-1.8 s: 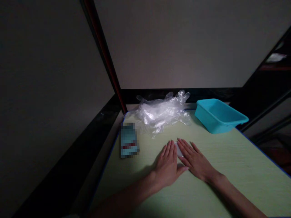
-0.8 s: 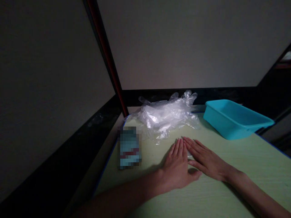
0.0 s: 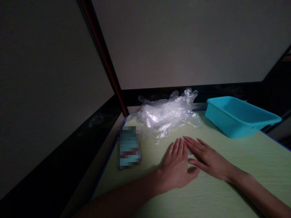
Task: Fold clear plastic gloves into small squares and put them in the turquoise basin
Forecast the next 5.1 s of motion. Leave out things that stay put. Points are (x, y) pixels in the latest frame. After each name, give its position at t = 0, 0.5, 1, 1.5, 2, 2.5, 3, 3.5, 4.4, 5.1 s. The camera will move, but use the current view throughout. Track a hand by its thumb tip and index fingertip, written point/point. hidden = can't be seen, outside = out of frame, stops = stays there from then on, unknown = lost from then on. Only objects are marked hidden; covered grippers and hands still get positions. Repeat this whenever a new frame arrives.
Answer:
folded clear plastic glove: (189, 151) (189, 145) (190, 149) (193, 146) (194, 146) (193, 146) (194, 147) (195, 145) (195, 146) (196, 148)
left hand: (199, 168)/(187, 143) (199, 167)/(188, 143) (192, 158)/(191, 149) (188, 145)/(187, 150) (188, 143)/(186, 146) (190, 143)/(187, 145) (190, 144)/(186, 148) (189, 146)/(185, 137) (190, 148)/(188, 134) (191, 149)/(194, 140)
right hand: (190, 163)/(183, 142) (196, 156)/(189, 155) (195, 152)/(189, 149) (197, 144)/(194, 146) (198, 142)/(195, 135) (200, 143)/(196, 131) (196, 148)/(191, 141) (196, 146)/(193, 140) (196, 147)/(191, 132) (196, 147)/(191, 139)

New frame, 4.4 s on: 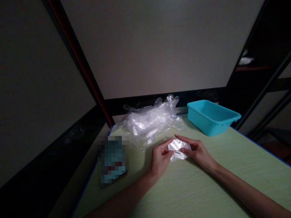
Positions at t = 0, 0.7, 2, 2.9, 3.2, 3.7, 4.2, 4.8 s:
left hand: (175, 152)/(173, 138) (176, 153)/(177, 143) (176, 152)/(173, 137) (175, 154)/(178, 145) (175, 154)/(178, 144) (176, 154)/(179, 145) (176, 156)/(178, 145) (176, 155)/(177, 142)
right hand: (180, 150)/(175, 136) (179, 150)/(176, 143) (180, 150)/(175, 142) stops

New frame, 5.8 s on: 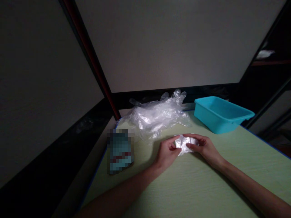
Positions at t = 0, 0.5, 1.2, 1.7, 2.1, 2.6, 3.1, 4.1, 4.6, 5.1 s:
folded clear plastic glove: (186, 144) (186, 143) (185, 143) (186, 143) (186, 143) (186, 144) (186, 143) (192, 137) (221, 131) (254, 139)
left hand: (181, 150)/(181, 135) (182, 149)/(178, 134) (181, 150)/(176, 131) (181, 150)/(175, 131) (182, 149)/(176, 132) (181, 144)/(177, 144) (181, 144)/(177, 144) (180, 140)/(177, 143) (197, 120)/(195, 119) unknown
right hand: (186, 145)/(183, 136) (186, 145)/(183, 136) (187, 145)/(183, 134) (187, 144)/(184, 134) (187, 144)/(185, 134) (192, 137)/(191, 126) (197, 132)/(189, 129) (192, 135)/(192, 138) (222, 127)/(219, 130) (253, 136)/(250, 141)

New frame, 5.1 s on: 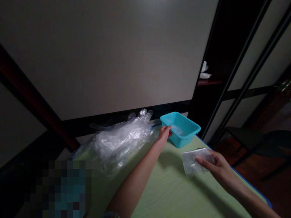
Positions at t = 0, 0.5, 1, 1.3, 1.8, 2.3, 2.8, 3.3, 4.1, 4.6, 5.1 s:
folded clear plastic glove: (197, 162) (232, 172) hidden (162, 185) (160, 178) (159, 178) (158, 183) (159, 186) (161, 187) (160, 189) (162, 184)
turquoise plastic basin: (179, 139) (176, 154) (176, 177) (175, 177) (178, 177) (179, 179) (180, 180) (181, 183) (183, 186) stops
right hand: (195, 160)/(195, 163) (222, 156)/(219, 154) (188, 156)/(185, 155) (177, 161)/(175, 159) (169, 171)/(163, 162) (162, 175)/(157, 162) (164, 172)/(159, 155) (167, 182)/(165, 169) (169, 192)/(166, 173) (177, 184)/(171, 167) (183, 173)/(177, 165)

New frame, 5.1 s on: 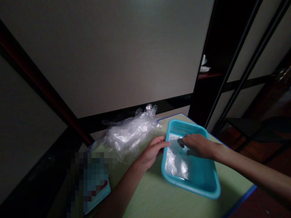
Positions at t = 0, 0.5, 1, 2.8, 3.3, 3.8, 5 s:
turquoise plastic basin: (191, 159) (189, 148) (180, 135) hidden hidden hidden (187, 119)
left hand: (173, 145)/(175, 144) (171, 140)/(171, 140) (168, 136)/(167, 136) (178, 158)/(177, 157) (179, 157)/(177, 157) (179, 157)/(177, 157) (161, 161)/(162, 165)
right hand: (190, 153)/(184, 148) (194, 134)/(194, 128) (198, 136)/(198, 140) unknown

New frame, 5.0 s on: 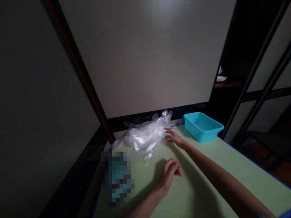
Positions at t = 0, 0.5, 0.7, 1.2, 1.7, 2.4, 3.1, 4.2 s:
unfolded clear plastic glove: (152, 131) (155, 133) (157, 134) (173, 124) (177, 151) (188, 167) (186, 169) (190, 180)
left hand: (179, 163)/(179, 168) (175, 161)/(176, 161) (170, 156)/(169, 149) (155, 144)/(152, 139) (161, 144)/(155, 138) (168, 162)/(170, 158) (171, 167)/(175, 166) (189, 200)/(201, 188)
right hand: (165, 134)/(163, 130) (163, 126)/(160, 117) (165, 125)/(162, 117) (187, 118)/(184, 115) (192, 156)/(192, 153) (212, 152)/(206, 149) (185, 163)/(185, 159) (190, 152)/(184, 150)

